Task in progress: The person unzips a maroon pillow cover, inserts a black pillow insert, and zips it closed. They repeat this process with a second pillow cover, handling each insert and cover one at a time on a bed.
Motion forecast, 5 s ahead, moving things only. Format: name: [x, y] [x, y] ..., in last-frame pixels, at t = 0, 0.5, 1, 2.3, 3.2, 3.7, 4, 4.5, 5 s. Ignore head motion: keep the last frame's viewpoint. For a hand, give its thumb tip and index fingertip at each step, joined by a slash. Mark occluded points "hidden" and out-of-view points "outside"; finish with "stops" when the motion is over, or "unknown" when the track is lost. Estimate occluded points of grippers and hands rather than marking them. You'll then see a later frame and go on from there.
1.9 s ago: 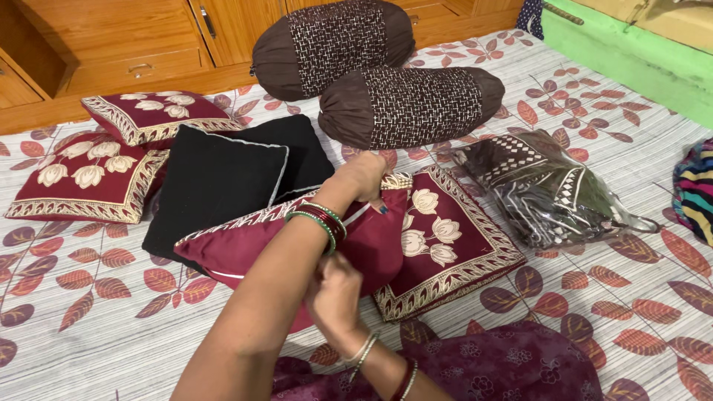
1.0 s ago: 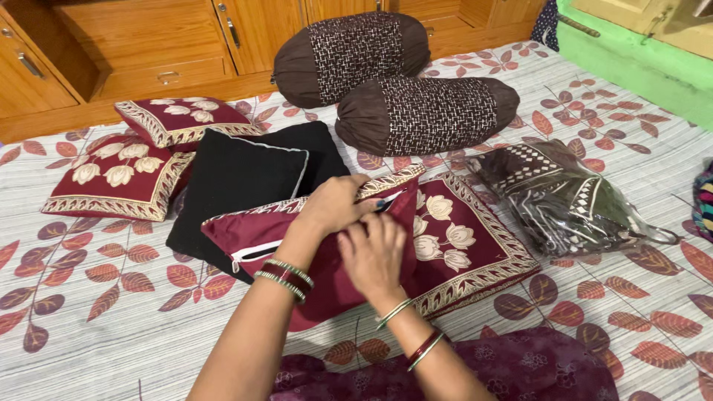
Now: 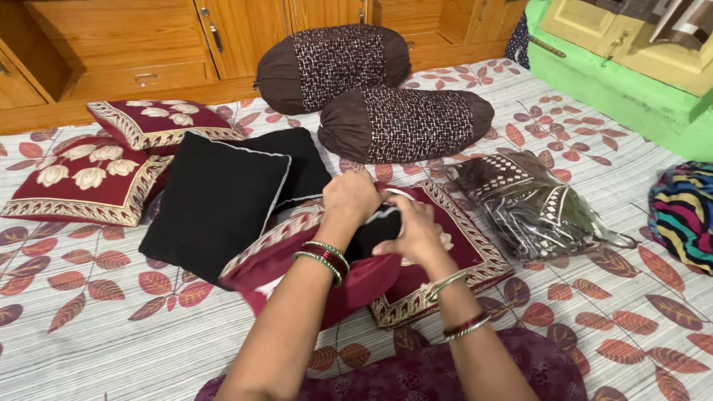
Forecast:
maroon floral pillow cover: [329, 262] [301, 274] [290, 284] [301, 272] [322, 273] [307, 252] [316, 254] [300, 265] [296, 269]
black pillow insert: [368, 234] [354, 250] [338, 255] [287, 246] [319, 245] [334, 217] [331, 226] [277, 251] [273, 261]
left hand: [384, 196]/[361, 188] [356, 204]/[359, 197] [352, 215]/[358, 206] [214, 242]/[213, 228] [244, 263]/[238, 246] [295, 211]/[289, 200] [291, 232]/[282, 223] [371, 229]/[369, 200] [373, 241]/[355, 221]
right hand: [373, 256]/[389, 200] [359, 267]/[378, 230] [347, 266]/[361, 239] [348, 244]/[339, 208] [261, 274]/[283, 247] [302, 237]/[314, 210] [378, 176]/[397, 163] [372, 187]/[369, 196] [363, 189]/[361, 200]

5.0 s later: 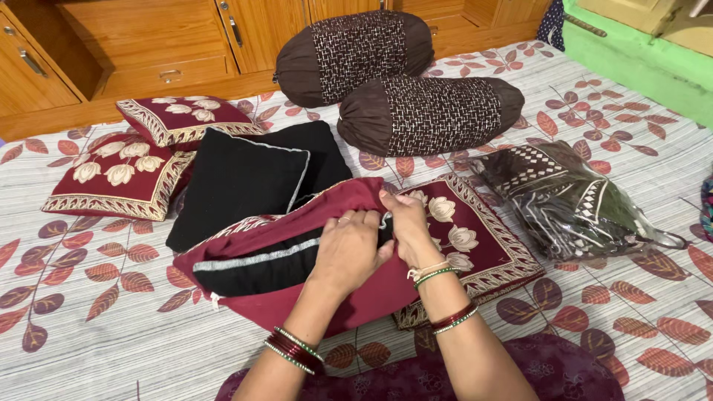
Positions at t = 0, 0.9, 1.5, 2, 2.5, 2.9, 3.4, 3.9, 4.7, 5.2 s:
maroon floral pillow cover: [312, 273] [382, 258] [430, 231] [392, 243] [366, 242] [387, 234] [397, 229] [397, 253] [411, 261] [420, 260]
black pillow insert: [290, 264] [330, 266] [377, 258] [323, 236] [295, 232] [315, 221] [299, 217] [309, 257] [329, 282] [341, 271]
left hand: [391, 246]/[372, 225] [387, 259]/[343, 260] [406, 307]/[344, 292] [328, 215]/[308, 192] [301, 289]/[289, 286] [344, 249]/[315, 255] [384, 276]/[353, 294] [323, 299]/[296, 313] [321, 226]/[301, 232] [360, 259]/[344, 248]
right hand: [382, 191]/[380, 201] [490, 163]/[475, 161] [501, 124]/[505, 144] [441, 177]/[460, 182] [406, 246]/[428, 251] [435, 244]/[440, 266] [467, 189]/[469, 212] [482, 197]/[491, 216] [388, 210]/[397, 203] [441, 163]/[430, 185]

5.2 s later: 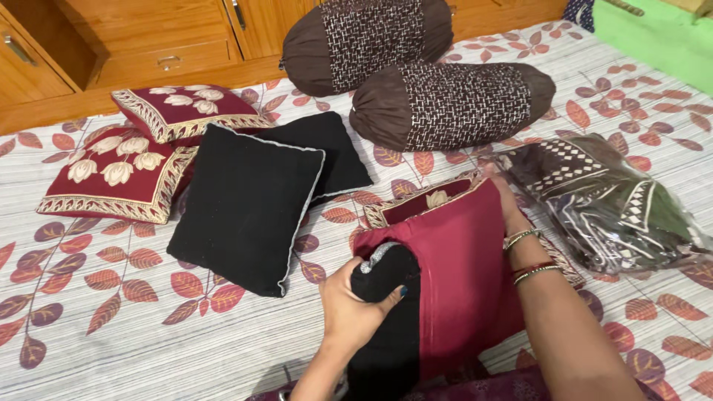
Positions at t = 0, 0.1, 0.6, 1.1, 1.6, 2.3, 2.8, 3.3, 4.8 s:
maroon floral pillow cover: [457, 273] [460, 273] [470, 258] [468, 241] [501, 258] [514, 270] [530, 269] [483, 222] [486, 270]
black pillow insert: [390, 317] [387, 319] [419, 315] [410, 308] [403, 304] [280, 217] [286, 215] stops
left hand: [402, 289]/[384, 276] [402, 285]/[382, 272] [429, 325]/[427, 299] [413, 379]/[398, 366] [322, 348]/[318, 338] [219, 243]/[199, 242] [438, 313]/[400, 267] [407, 156]/[417, 149] [479, 183]/[470, 190]
right hand: [483, 163]/[468, 187] [498, 166]/[477, 187] [508, 152]/[519, 173] [528, 166]/[535, 181] [545, 185]/[551, 192] [506, 214]/[524, 200] [458, 266]/[459, 258] [561, 180]/[556, 175] [485, 199]/[482, 199]

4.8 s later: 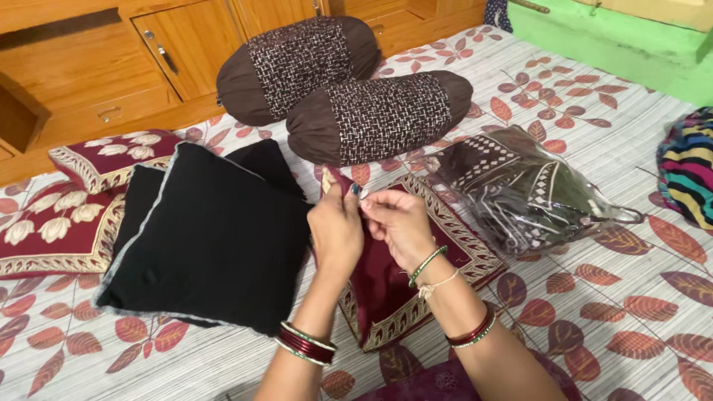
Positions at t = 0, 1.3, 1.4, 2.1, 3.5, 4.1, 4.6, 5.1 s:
maroon floral pillow cover: [373, 267] [354, 289] [355, 289] [371, 284] [360, 291] stops
left hand: [353, 189]/[349, 196] [332, 188]/[335, 186] [336, 192]/[339, 193] [363, 233]/[341, 217] [352, 243]/[346, 235] [344, 238]/[337, 235] [337, 236]/[338, 226] [352, 239]/[352, 223]
right hand: [367, 203]/[366, 203] [348, 227]/[352, 219] [349, 224]/[351, 207] [362, 219]/[360, 215] [357, 236]/[351, 229] [355, 231]/[354, 218] [357, 231]/[355, 224] [365, 237]/[365, 234]

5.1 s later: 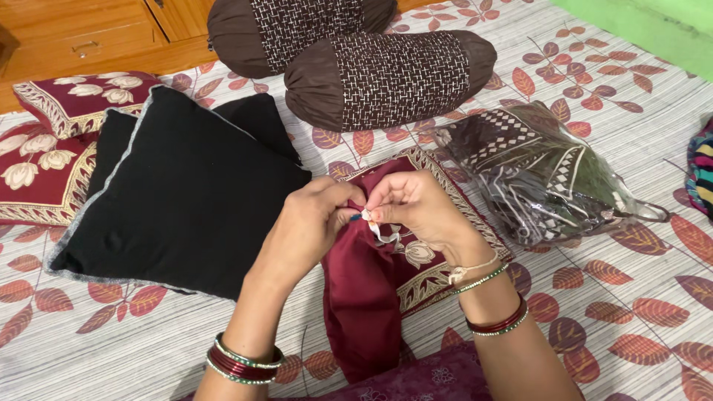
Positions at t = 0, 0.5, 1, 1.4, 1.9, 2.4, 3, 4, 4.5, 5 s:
left hand: [357, 214]/[359, 197] [357, 206]/[356, 192] [351, 205]/[348, 197] [372, 225]/[354, 215] [363, 221]/[349, 206] [346, 218]/[339, 202] [344, 224]/[341, 205] [329, 218]/[324, 217] [335, 232]/[330, 225] [320, 222]/[327, 218]
right hand: [371, 213]/[371, 209] [375, 201]/[368, 193] [369, 194]/[372, 194] [367, 195]/[375, 203] [364, 197]/[370, 202] [357, 202]/[360, 204] [360, 200]/[356, 198] [351, 212]/[346, 202] [349, 217]/[344, 213] [348, 217]/[345, 209]

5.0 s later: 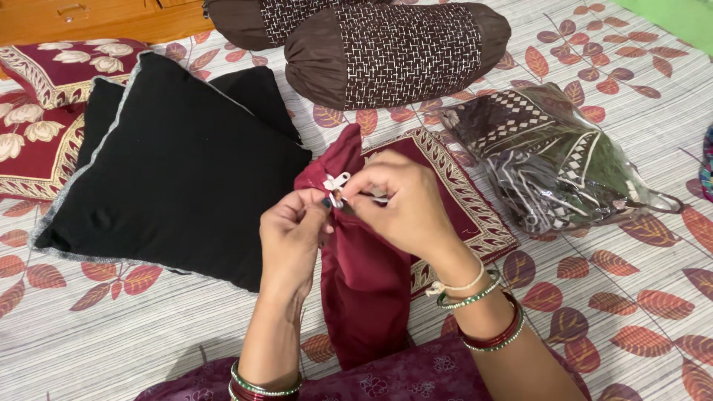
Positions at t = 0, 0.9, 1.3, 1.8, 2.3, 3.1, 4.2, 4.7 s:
left hand: [324, 204]/[331, 201] [337, 206]/[335, 206] [336, 206]/[329, 205] [341, 199]/[336, 196] [348, 199]/[341, 197] [341, 199]/[331, 196] [318, 196]/[311, 179] [317, 194]/[316, 188]
right hand: [353, 199]/[350, 192] [348, 201]/[353, 179] [344, 204]/[335, 181] [351, 188]/[344, 180] [358, 185]/[353, 182] [348, 196]/[343, 185] [348, 187]/[342, 182] [345, 193]/[340, 188]

